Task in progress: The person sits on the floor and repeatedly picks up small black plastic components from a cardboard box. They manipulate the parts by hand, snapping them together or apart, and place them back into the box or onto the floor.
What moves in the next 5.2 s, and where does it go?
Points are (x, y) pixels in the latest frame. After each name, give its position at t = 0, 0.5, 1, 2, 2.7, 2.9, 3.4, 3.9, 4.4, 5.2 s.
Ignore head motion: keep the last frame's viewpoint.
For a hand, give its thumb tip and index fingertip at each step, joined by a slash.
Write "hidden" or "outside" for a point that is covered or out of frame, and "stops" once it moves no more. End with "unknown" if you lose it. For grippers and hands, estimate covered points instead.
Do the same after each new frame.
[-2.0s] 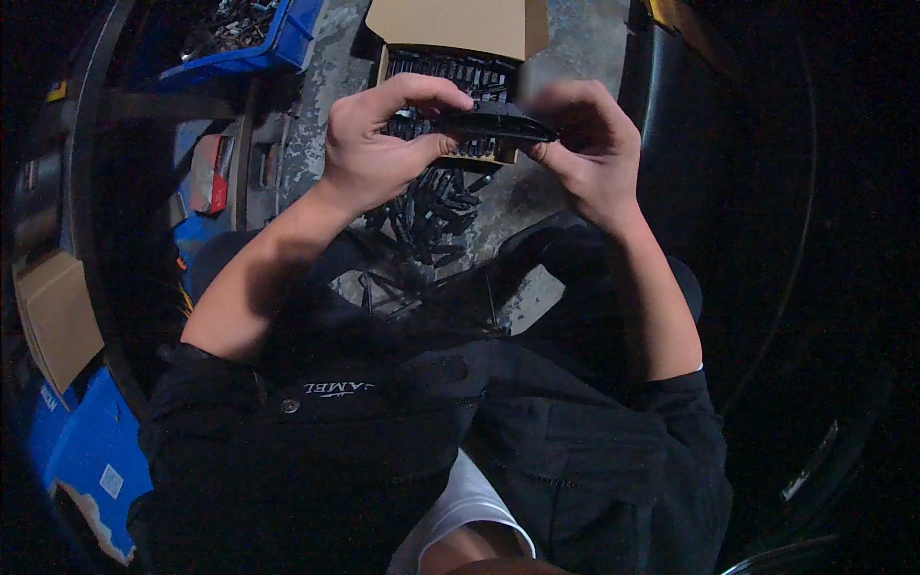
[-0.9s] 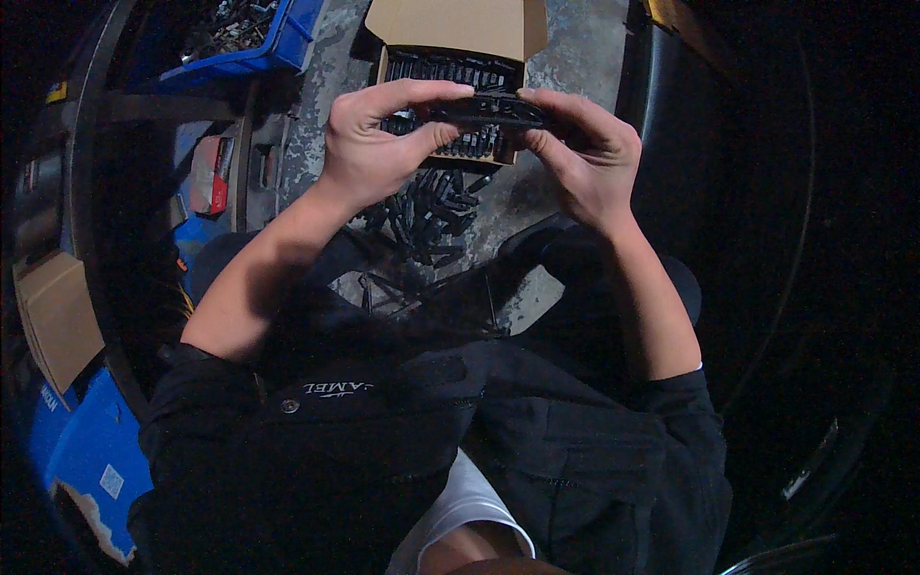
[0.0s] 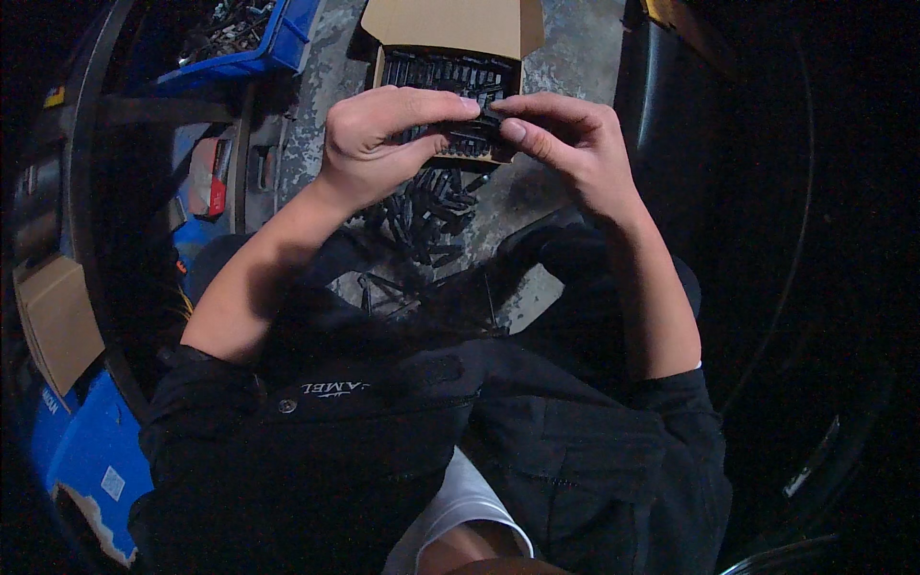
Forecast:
black plastic adapter housing: (479, 119) (479, 122) (472, 121) (444, 109) (455, 102) (461, 99) (464, 96) stops
small black plastic insert clip: hidden hidden (493, 113) (504, 93) (510, 88) (509, 90) (523, 81) (515, 88) (516, 107) hidden
left hand: (440, 131)/(468, 106) (445, 129)/(470, 102) (444, 128)/(470, 100) (427, 94)/(456, 53) (439, 87)/(465, 44) (445, 91)/(463, 48) (444, 86)/(462, 54) (434, 75)/(455, 58) (435, 81)/(453, 54) (453, 96)/(465, 76)
right hand: (506, 130)/(496, 106) (505, 123)/(496, 112) (504, 123)/(504, 112) (515, 103)/(504, 96) (520, 97)/(507, 70) (529, 93)/(511, 77) (538, 93)/(528, 85) (528, 97)/(509, 77) (515, 120)/(514, 106) (504, 129)/(504, 100)

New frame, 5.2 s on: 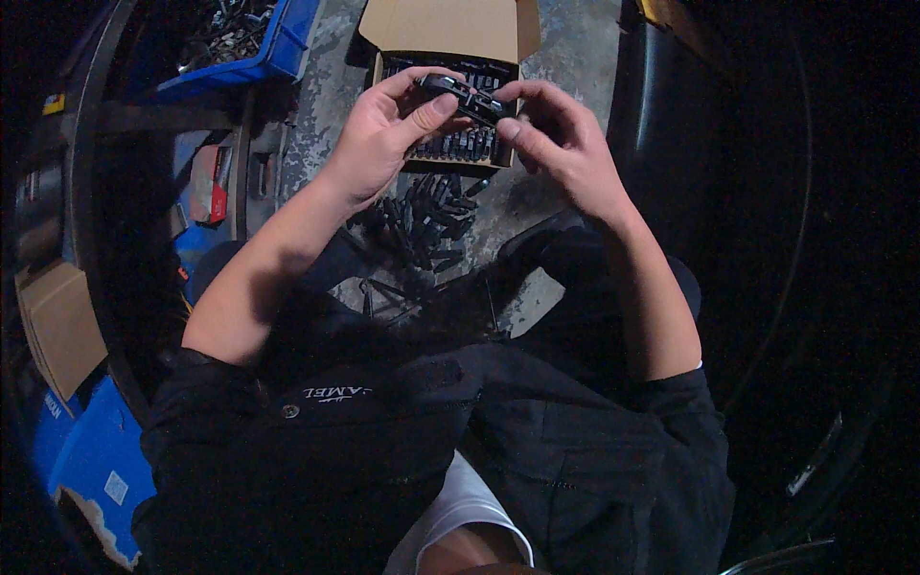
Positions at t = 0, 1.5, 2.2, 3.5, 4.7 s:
black plastic adapter housing: (464, 99) (493, 77) (470, 92) (463, 101) (464, 118)
left hand: (449, 102)/(461, 82) (380, 148)/(376, 69) (422, 134)/(434, 64) (458, 111)/(466, 73) (470, 141)/(480, 111)
right hand: (500, 133)/(500, 105) (515, 103)/(515, 106) (494, 129)/(505, 110) (518, 122)/(516, 102) (488, 145)/(506, 134)

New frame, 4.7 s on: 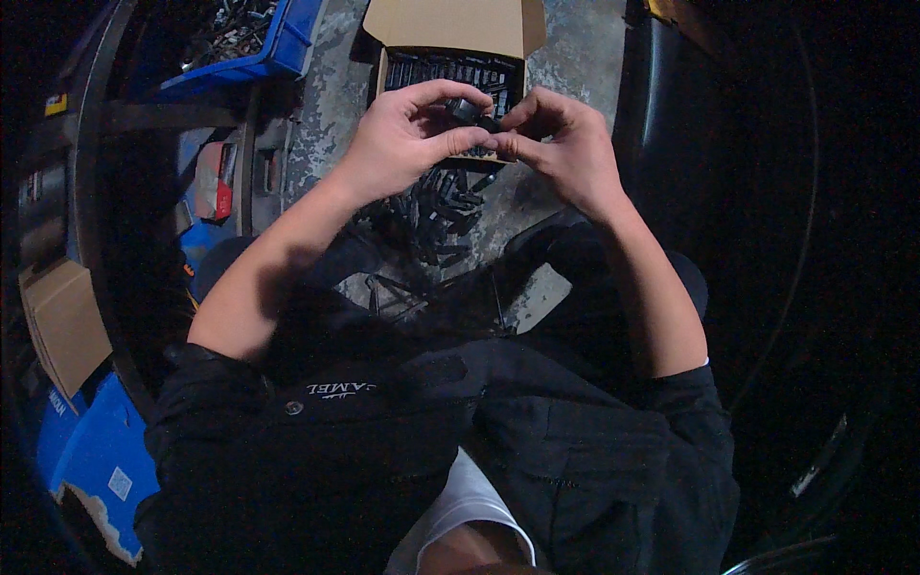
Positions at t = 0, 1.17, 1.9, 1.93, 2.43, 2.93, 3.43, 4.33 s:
black plastic adapter housing: (470, 114) (479, 117) (482, 108) (480, 107) (478, 106) (477, 102) (473, 95) (471, 104)
left hand: (476, 137)/(486, 106) (455, 92)/(478, 89) (442, 90)/(463, 79) (441, 89)/(463, 77) (476, 114)/(486, 84) (477, 126)/(482, 85) (477, 124)/(480, 76) (474, 139)/(484, 83)
right hand: (494, 141)/(512, 129) (509, 124)/(507, 107) (502, 129)/(497, 107) (502, 129)/(497, 105) (505, 128)/(503, 87) (507, 124)/(513, 89) (511, 115)/(517, 100) (507, 121)/(513, 103)

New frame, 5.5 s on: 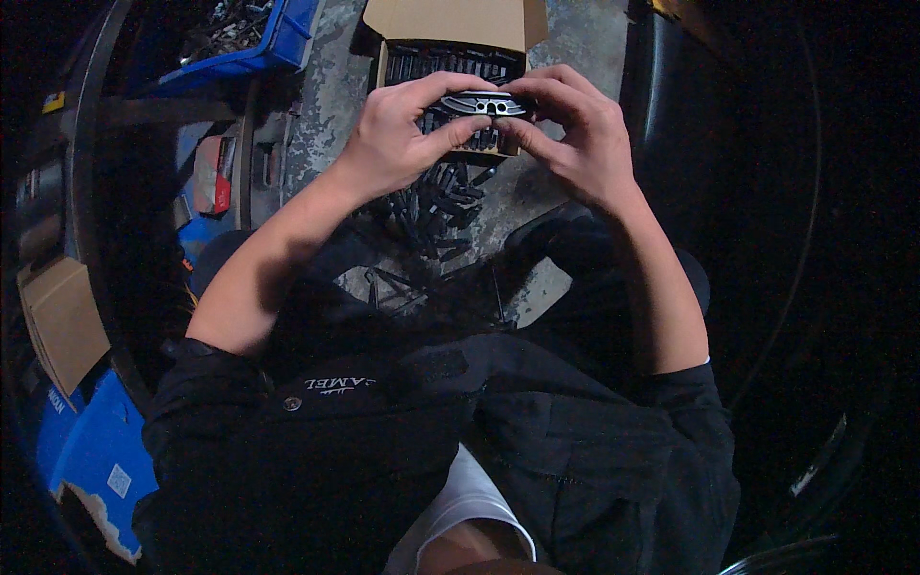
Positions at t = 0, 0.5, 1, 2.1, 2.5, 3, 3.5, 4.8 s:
black plastic adapter housing: (482, 105) (481, 102) (489, 157) (483, 119) (499, 130) hidden hidden hidden
black plastic adapter: hidden hidden hidden hidden hidden hidden (489, 185) (520, 72)
left hand: (479, 124)/(485, 85) (472, 108)/(480, 94) (475, 153)/(476, 150) (424, 232)/(434, 207) (428, 239)/(436, 216) (427, 247)/(434, 224) (431, 244)/(439, 223) (490, 94)/(492, 73)
right hand: (508, 124)/(509, 89) (505, 124)/(504, 90) (506, 171)/(489, 143) (479, 119)/(480, 112) (500, 128)/(501, 120) (491, 181)/(512, 185) (482, 179)/(494, 187) (548, 73)/(544, 47)

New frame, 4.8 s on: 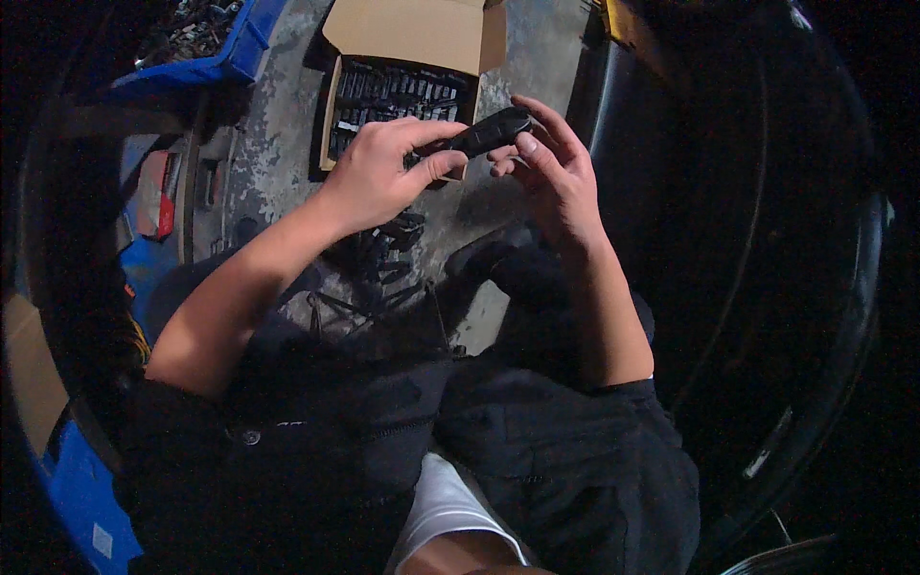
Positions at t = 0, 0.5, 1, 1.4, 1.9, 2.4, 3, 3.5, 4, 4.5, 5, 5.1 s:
black plastic adapter: (489, 132) (468, 159) (444, 197) (430, 218) (455, 149) (454, 145) hidden hidden hidden hidden hidden hidden
black plastic adapter with notch: hidden hidden hidden hidden hidden hidden hidden (419, 223) (419, 221) (415, 207) (429, 152) (432, 147)
left hand: (456, 157)/(460, 130) (447, 175)/(445, 163) (421, 208)/(417, 198) (413, 218)/(403, 211) (383, 229)/(382, 207) (373, 235)/(378, 211) (348, 196)/(358, 171) (346, 212)/(359, 185) (351, 216)/(364, 188) (351, 212)/(359, 185) (396, 165)/(408, 126) (403, 160)/(413, 120)
right hand: (517, 138)/(513, 103) (498, 145)/(490, 132) (442, 198)/(453, 169) (444, 235)/(434, 206) (462, 154)/(454, 141) (457, 142)/(454, 134) (466, 203)/(477, 196) (416, 233)/(427, 214) (422, 218)/(420, 212) (412, 218)/(420, 199) (439, 170)/(442, 136) (442, 167)/(446, 125)

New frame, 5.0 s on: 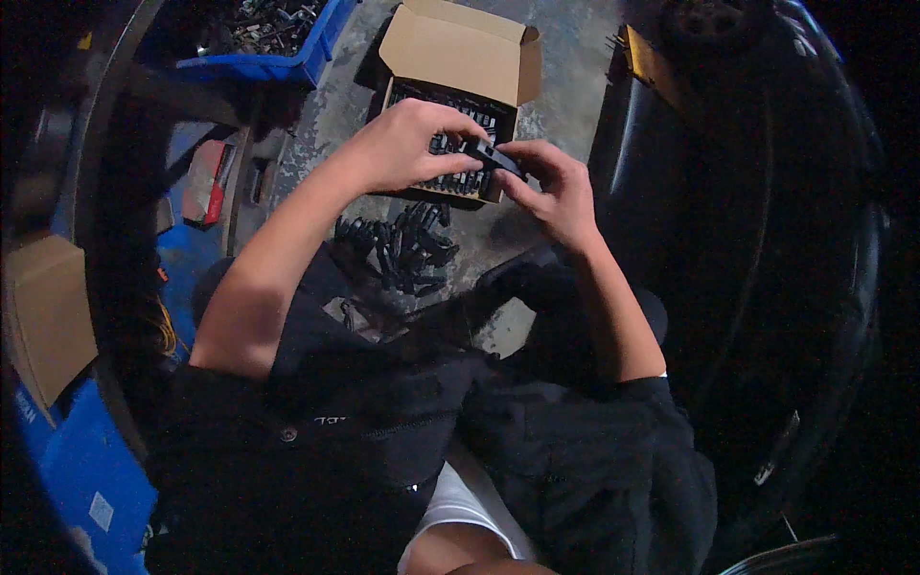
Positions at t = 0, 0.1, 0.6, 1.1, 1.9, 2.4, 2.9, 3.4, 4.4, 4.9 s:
black plastic adapter with notch: (494, 158) (501, 153) (546, 129) (542, 140) (512, 166) (474, 186) (471, 195) hidden hidden hidden
black plastic clip piece: hidden hidden hidden hidden hidden hidden hidden hidden (427, 222) (489, 209)
left hand: (468, 166)/(479, 135) (479, 160)/(487, 129) (521, 140)/(518, 117) (524, 143)/(526, 124) (504, 178)/(509, 153) (474, 191)/(474, 181) (466, 200)/(469, 194) (427, 204)/(421, 201) (429, 234)/(420, 218) (492, 215)/(479, 198)
right hand: (500, 174)/(504, 147) (507, 170)/(511, 137) (559, 152)/(564, 117) (560, 162)/(564, 133) (533, 186)/(532, 164) (577, 187)/(575, 163) (592, 210)/(593, 183) (583, 198)/(583, 176) (554, 222)/(549, 196) (551, 204)/(540, 173)

